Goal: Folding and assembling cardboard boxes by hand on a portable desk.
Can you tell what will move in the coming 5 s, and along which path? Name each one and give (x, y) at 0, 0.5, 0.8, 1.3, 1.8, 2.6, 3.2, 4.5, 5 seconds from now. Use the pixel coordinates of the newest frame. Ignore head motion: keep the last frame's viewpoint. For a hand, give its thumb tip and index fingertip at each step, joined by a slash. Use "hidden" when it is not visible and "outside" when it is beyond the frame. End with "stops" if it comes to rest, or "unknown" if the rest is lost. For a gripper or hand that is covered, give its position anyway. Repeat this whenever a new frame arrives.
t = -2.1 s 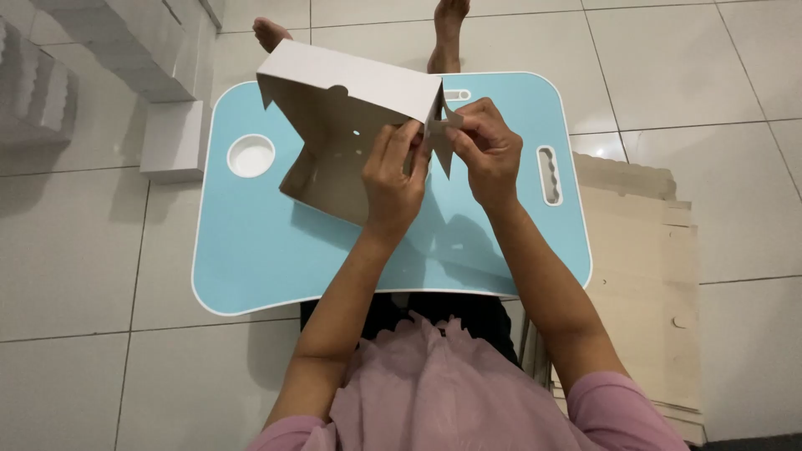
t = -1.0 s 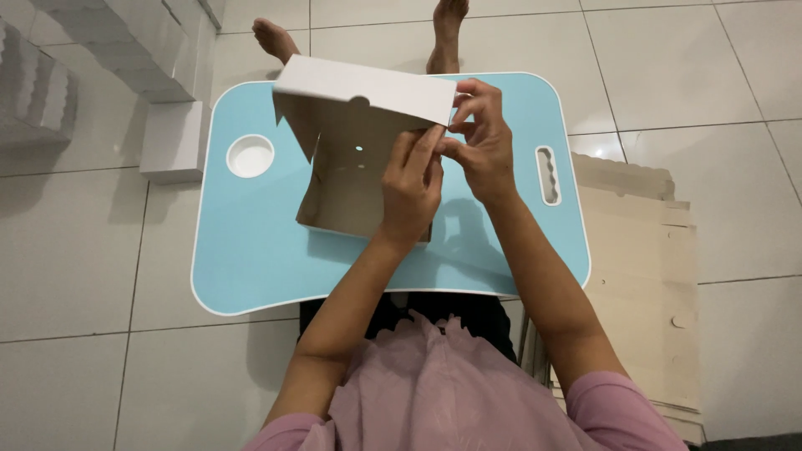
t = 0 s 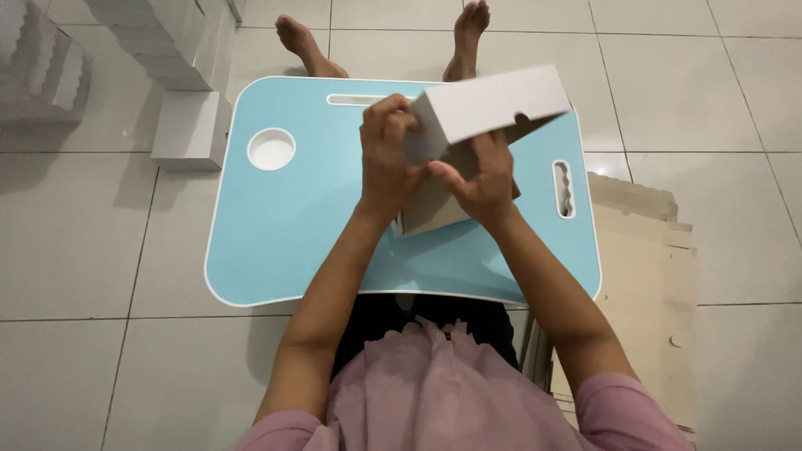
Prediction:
white cardboard box with hinged lid: (470, 148) (462, 148) (469, 144) (467, 139) (472, 139) (457, 137) (422, 115) (421, 139) (412, 130)
left hand: (456, 167)/(418, 131) (425, 150)/(423, 146) (413, 132)/(414, 119) (406, 124)/(403, 123) (402, 127)/(405, 116) (381, 102)/(378, 97) (351, 110)/(347, 66) (369, 117)/(347, 77) (384, 132)/(346, 96)
right hand: (420, 165)/(455, 129) (476, 99)/(499, 132) (462, 106)/(464, 126) (428, 130)/(419, 125) (411, 131)/(419, 127) (513, 141)/(534, 145) (490, 110)/(485, 100) (478, 114)/(495, 71) (460, 127)/(462, 101)

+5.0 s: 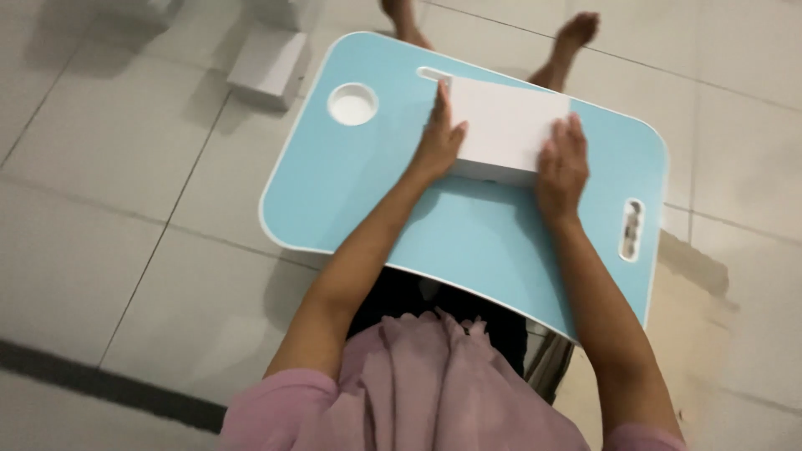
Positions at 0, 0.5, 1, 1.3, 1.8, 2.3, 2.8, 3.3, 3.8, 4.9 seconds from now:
white cardboard box with hinged lid: (504, 130) (334, 63) (197, 33) (224, 23) (248, 29) stops
left hand: (464, 126)/(441, 81) (323, 80)/(286, 40) (208, 83)/(169, 79) (234, 78)/(202, 89) (239, 65)/(199, 69) (360, 144)/(354, 113) (512, 197)/(527, 161) (588, 234)/(605, 201) (582, 232)/(602, 200) (582, 235)/(601, 203)
right hand: (549, 141)/(558, 116) (420, 75)/(421, 51) (328, 111)/(323, 88) (327, 133)/(316, 107) (327, 137)/(320, 113) (392, 129)/(404, 107) (610, 203)/(627, 188) (558, 272)/(603, 270) (564, 274)/(592, 273) (615, 282)/(627, 266)

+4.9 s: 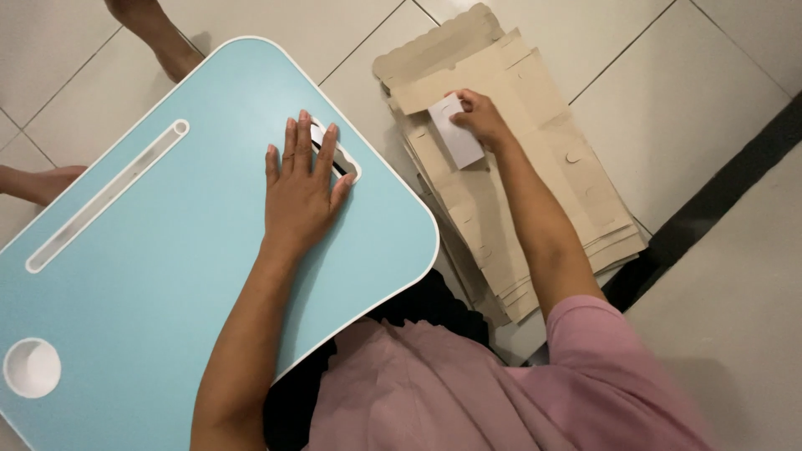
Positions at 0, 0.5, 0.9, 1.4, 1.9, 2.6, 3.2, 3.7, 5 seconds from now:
flat die-cut cardboard box blank: (520, 163) (542, 135) (264, 245) (198, 267) (165, 277) (166, 284) (129, 293) (152, 271) (99, 313)
left hand: (354, 175)/(334, 127) (346, 178)/(325, 131) (176, 233)/(200, 148) (97, 232)/(101, 220) (194, 280)/(159, 248) (250, 401)/(235, 370) (226, 346)/(205, 325) (283, 372)/(214, 342) (113, 316)/(3, 335)
right hand: (453, 118)/(446, 94) (571, 54)/(568, 25) (214, 135)/(196, 106) (110, 251)/(80, 228) (184, 209)/(168, 167) (339, 327)/(293, 293) (294, 252)/(278, 244) (326, 322)/(298, 258) (214, 169)/(207, 150)

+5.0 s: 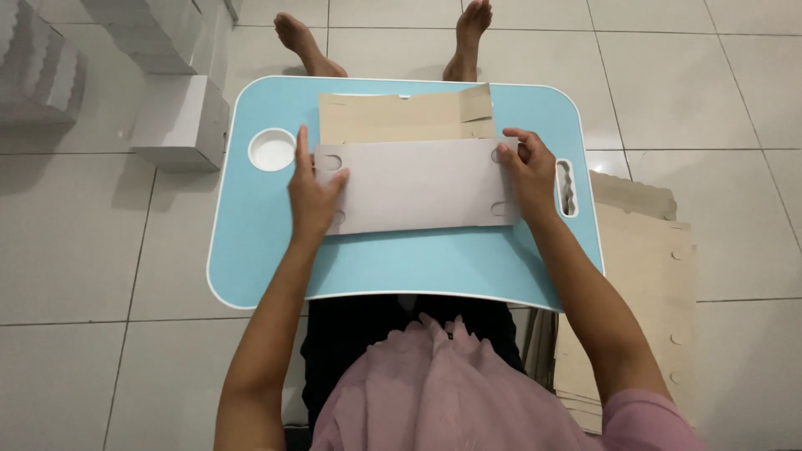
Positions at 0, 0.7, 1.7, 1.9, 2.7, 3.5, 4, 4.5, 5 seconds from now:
left hand: (346, 170)/(299, 124) (423, 207)/(419, 169) (424, 201)/(417, 160) (425, 176)/(416, 138) (427, 160)/(421, 127) (372, 139)/(354, 112) (436, 162)/(432, 129) (374, 141)/(363, 112) (409, 154)/(401, 123)
right hand: (504, 146)/(506, 133) (432, 124)/(431, 99) (445, 134)/(436, 121) (438, 137)/(419, 127) (459, 141)/(471, 118) (385, 152)/(392, 125) (456, 138)/(470, 115) (414, 131)/(431, 105) (441, 133)/(459, 108)

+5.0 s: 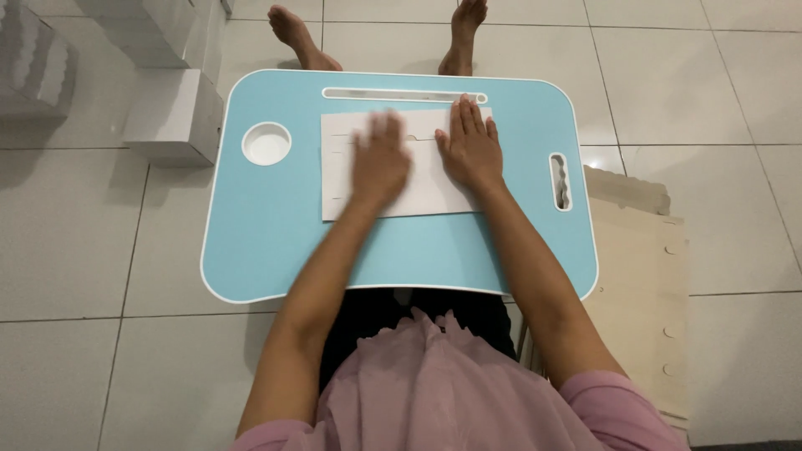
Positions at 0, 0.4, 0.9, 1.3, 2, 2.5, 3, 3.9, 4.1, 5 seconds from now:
left hand: (405, 150)/(397, 119) (388, 144)/(375, 114) (389, 145)/(378, 115) (400, 155)/(393, 125) (388, 139)/(381, 107) (411, 137)/(399, 104) (386, 129)/(374, 95) (388, 129)/(374, 97) (390, 130)/(375, 98) (372, 139)/(358, 110)
right hand: (438, 129)/(456, 105) (430, 116)/(453, 93) (433, 157)/(447, 125) (422, 129)/(428, 102) (396, 139)/(400, 111) (418, 126)/(431, 99) (411, 128)/(432, 99) (417, 123)/(442, 95) (397, 130)/(422, 96) (395, 150)/(406, 120)

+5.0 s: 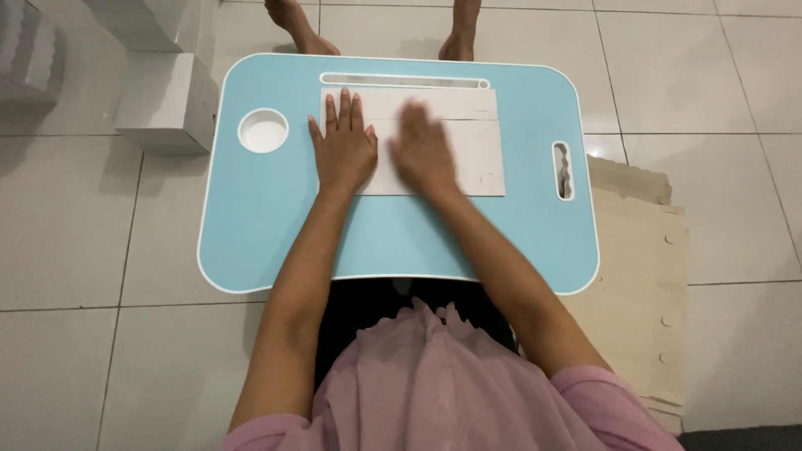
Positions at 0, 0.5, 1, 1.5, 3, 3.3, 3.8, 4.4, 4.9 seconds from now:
flat die-cut cardboard box blank: (411, 140) (406, 142) (406, 142) (405, 138) (413, 180) (411, 170) (414, 179) (418, 171) (396, 160)
left hand: (371, 128)/(356, 97) (403, 147)/(395, 113) (377, 151)/(376, 119) (376, 142)/(367, 114) (408, 259)/(404, 226) (368, 251)/(352, 211) (348, 262)/(341, 240) (368, 255)/(372, 266) (435, 294)/(434, 237)
right hand: (395, 139)/(406, 107) (447, 143)/(457, 114) (447, 142)/(454, 115) (421, 134)/(420, 116) (413, 270)/(416, 235) (467, 251)/(472, 211) (488, 267)/(491, 242) (499, 260)/(488, 261) (466, 267)/(467, 234)

